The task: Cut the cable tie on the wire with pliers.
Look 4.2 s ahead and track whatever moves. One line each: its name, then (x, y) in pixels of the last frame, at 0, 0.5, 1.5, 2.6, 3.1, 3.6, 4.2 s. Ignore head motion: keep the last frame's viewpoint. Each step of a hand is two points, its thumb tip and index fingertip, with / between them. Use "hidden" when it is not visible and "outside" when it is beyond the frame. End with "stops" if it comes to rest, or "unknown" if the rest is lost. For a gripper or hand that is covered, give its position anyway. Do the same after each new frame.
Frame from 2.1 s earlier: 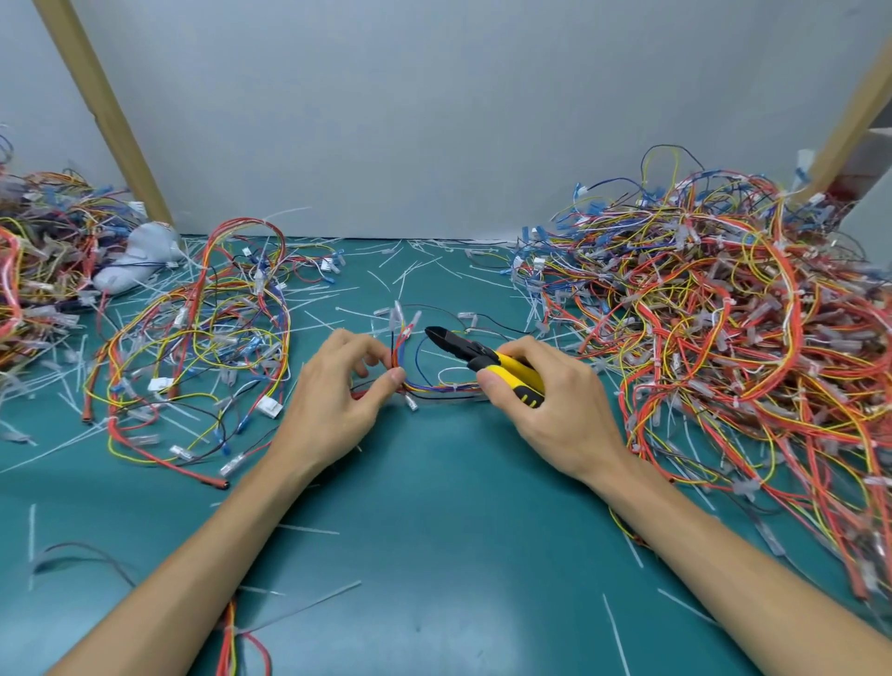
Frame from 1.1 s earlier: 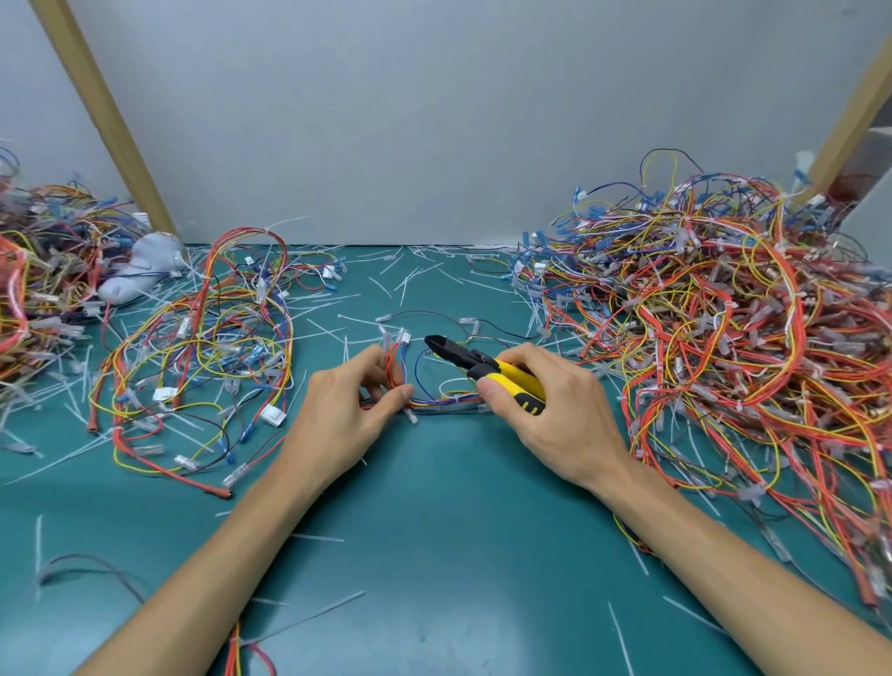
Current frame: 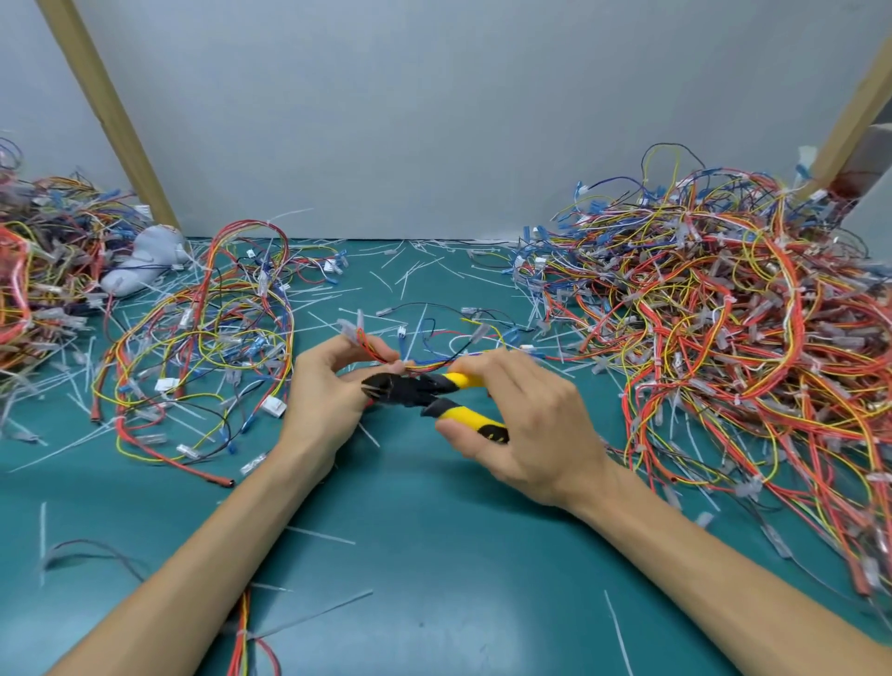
yellow and black cutting pliers: (438, 396) (472, 377) stops
right hand: (442, 408)/(457, 369) (467, 385)/(483, 375) (463, 395)/(482, 385) (465, 391)/(482, 380) (463, 393)/(480, 381) (464, 388)/(480, 386) (464, 392)/(482, 391)

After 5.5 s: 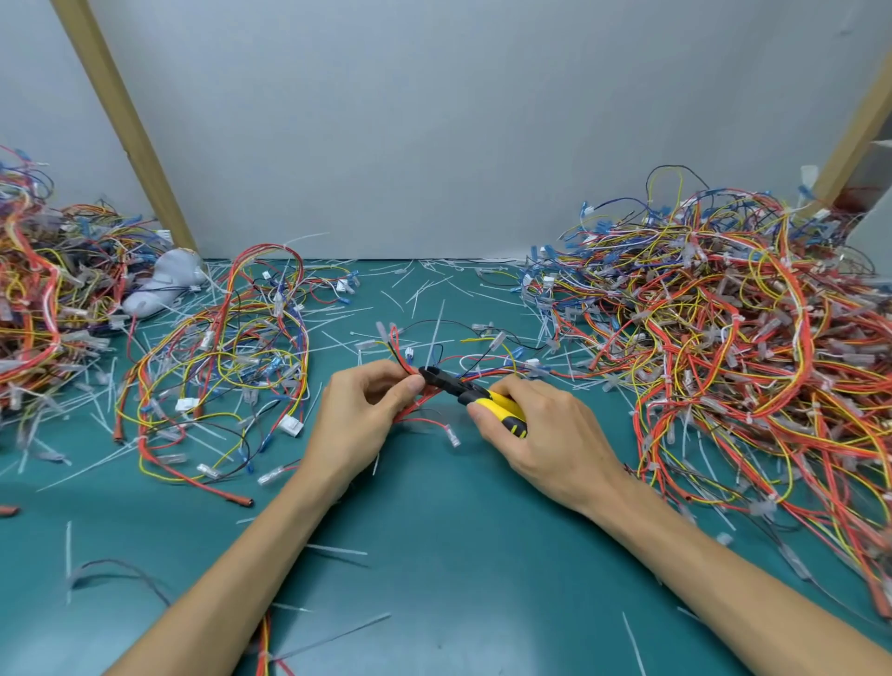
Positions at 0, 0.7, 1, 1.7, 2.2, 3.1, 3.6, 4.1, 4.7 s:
left hand: (419, 382)/(426, 388) (425, 377)/(430, 388) (413, 362)/(419, 373) (431, 388)/(437, 378) (417, 384)/(420, 386) (418, 382)/(421, 401) (420, 382)/(420, 400) (420, 384)/(420, 402) (413, 376)/(413, 400)

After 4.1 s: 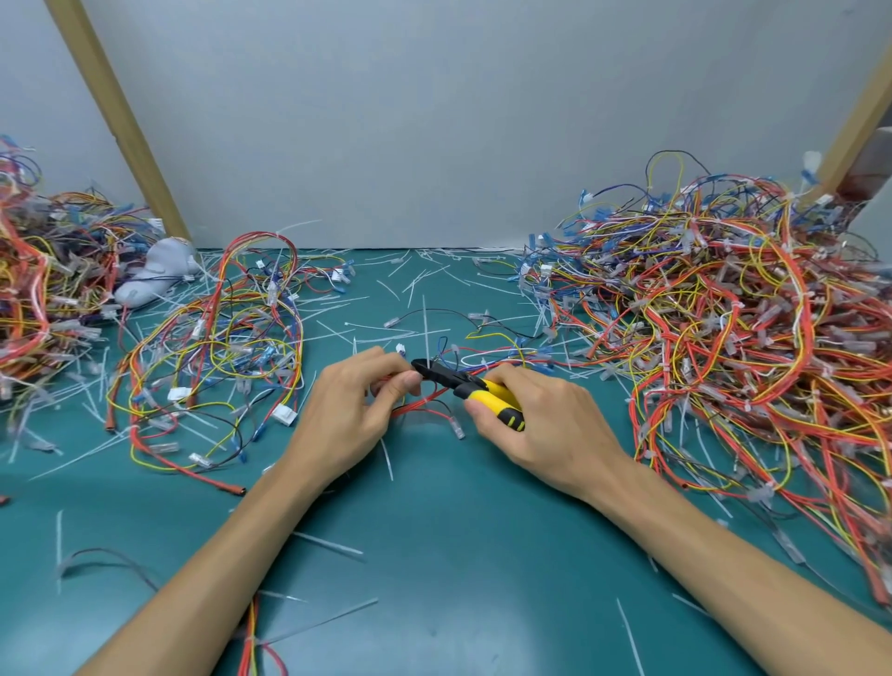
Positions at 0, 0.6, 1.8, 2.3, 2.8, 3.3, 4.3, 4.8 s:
yellow and black cutting pliers: (471, 389) (476, 384) (477, 386) (478, 385) (473, 387) (475, 388) (482, 372) (478, 383)
left hand: (414, 372)/(415, 391) (407, 364)/(407, 388) (408, 364)/(406, 388) (404, 363)/(404, 383) (409, 367)/(399, 371) stops
right hand: (469, 402)/(488, 396) (474, 397)/(489, 389) (475, 398)/(494, 395) (479, 399)/(499, 396) (473, 405)/(491, 379) (471, 405)/(490, 392) (484, 364)/(511, 411) (476, 392)/(493, 393)

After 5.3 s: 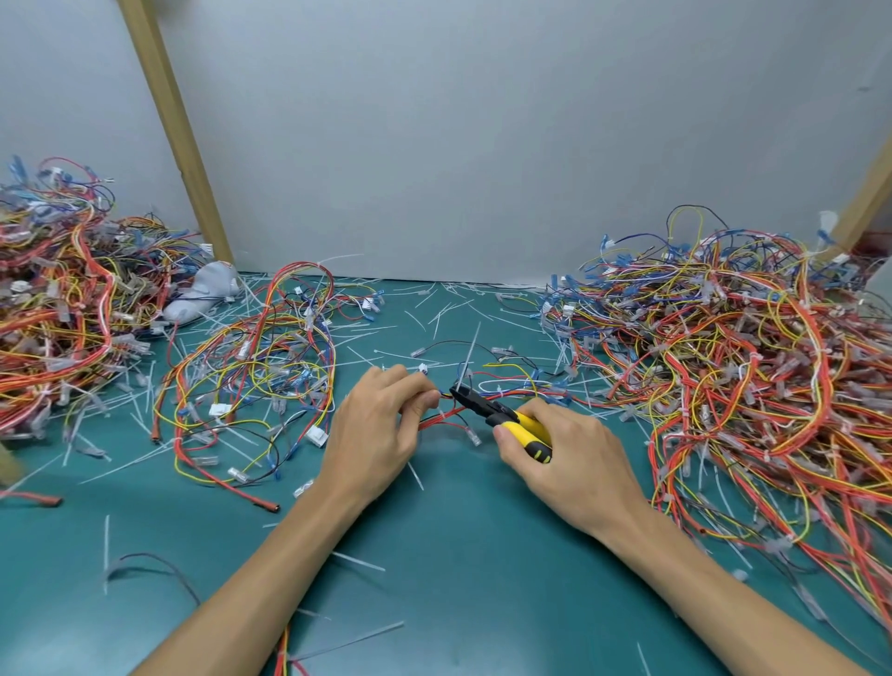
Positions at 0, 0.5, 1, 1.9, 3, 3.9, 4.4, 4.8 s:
yellow and black cutting pliers: (502, 418) (501, 416) (518, 399) (566, 360) (516, 407) (515, 415) (575, 387) (553, 416)
red, yellow and blue wire harness: (443, 407) (443, 406) (442, 399) (443, 404) (459, 402) (469, 408) (543, 345) (481, 398)
left hand: (432, 390)/(431, 405) (429, 390)/(428, 403) (429, 386)/(429, 388) (421, 397)/(420, 416) (458, 418)/(451, 414) (453, 430)/(478, 442) (546, 328)/(529, 303) (480, 399)/(460, 409)
right hand: (501, 433)/(522, 436) (498, 431)/(527, 440) (517, 405)/(540, 437) (573, 373)/(556, 373) (514, 415)/(525, 408) (509, 422)/(525, 415) (564, 378)/(565, 377) (548, 421)/(551, 412)

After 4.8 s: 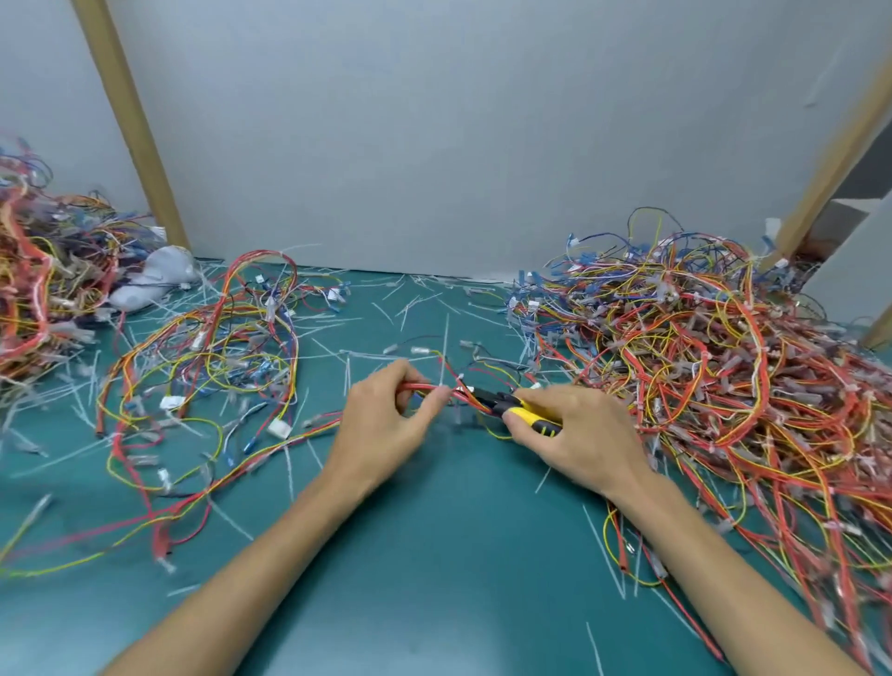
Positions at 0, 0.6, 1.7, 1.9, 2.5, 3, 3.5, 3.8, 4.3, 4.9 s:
yellow and black cutting pliers: (516, 410) (495, 432) (483, 414) (486, 412) (481, 419) (494, 393) (492, 404) (502, 412) (496, 420) (503, 422)
red, yellow and blue wire harness: (446, 392) (444, 407) (418, 393) (421, 396) (420, 400) (441, 374) (431, 390) (441, 411) (439, 421) (442, 427)
left hand: (445, 392)/(425, 402) (471, 415)/(430, 389) (428, 401)/(393, 407) (429, 402)/(394, 410) (430, 411)/(404, 415) (460, 377)/(463, 389) (432, 397)/(439, 401) (438, 406)/(453, 430) (439, 412)/(444, 435) (445, 409)/(447, 452)
right hand: (510, 414)/(514, 405) (480, 436)/(478, 417) (481, 425)/(482, 406) (484, 422)/(485, 404) (472, 433)/(480, 411) (489, 391)/(495, 426) (483, 425)/(504, 399) (540, 435)/(522, 402) (534, 452)/(518, 399) (554, 451)/(534, 418)

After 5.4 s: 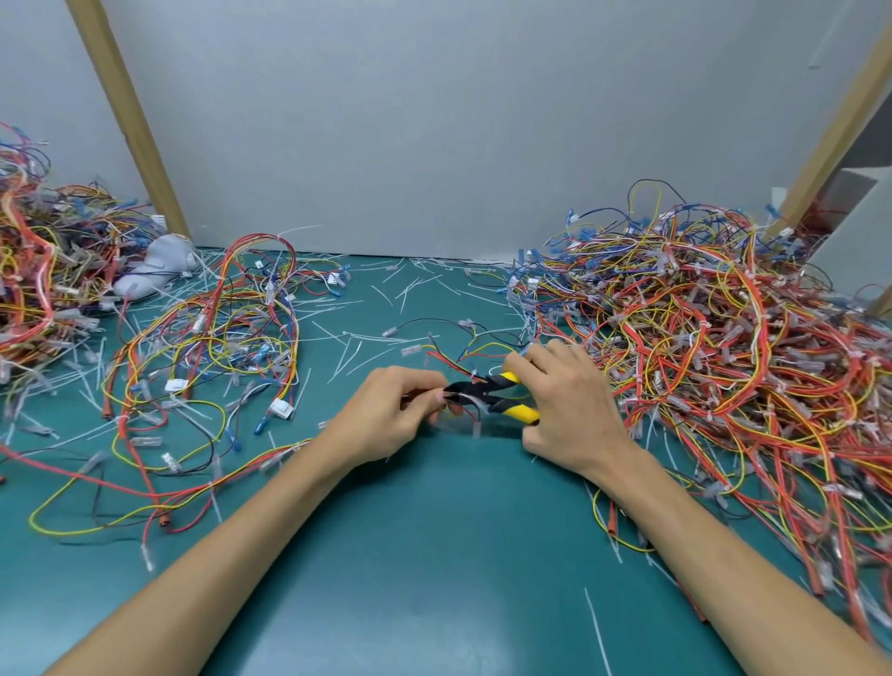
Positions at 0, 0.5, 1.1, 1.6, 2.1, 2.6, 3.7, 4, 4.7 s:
yellow and black cutting pliers: (499, 396) (500, 390) (495, 383) (496, 387) (498, 390) (510, 379) (559, 329) (569, 329) (529, 345)
red, yellow and blue wire harness: (439, 397) (442, 391) (439, 380) (439, 372) (441, 372) (448, 372) (421, 384) (437, 362) (456, 401)
left hand: (441, 390)/(455, 414) (437, 382)/(445, 400) (435, 377)/(434, 393) (440, 371)/(434, 377) (440, 371)/(434, 376) (444, 374)/(448, 373) (411, 397)/(400, 389) (450, 348)/(436, 360) (455, 381)/(459, 378)
right hand: (541, 423)/(518, 374) (546, 424)/(531, 390) (532, 417)/(519, 368) (524, 418)/(527, 395) (526, 419)/(535, 404) (533, 414)/(534, 400) (535, 338)/(578, 308) (545, 335)/(584, 307) (503, 385)/(544, 336)

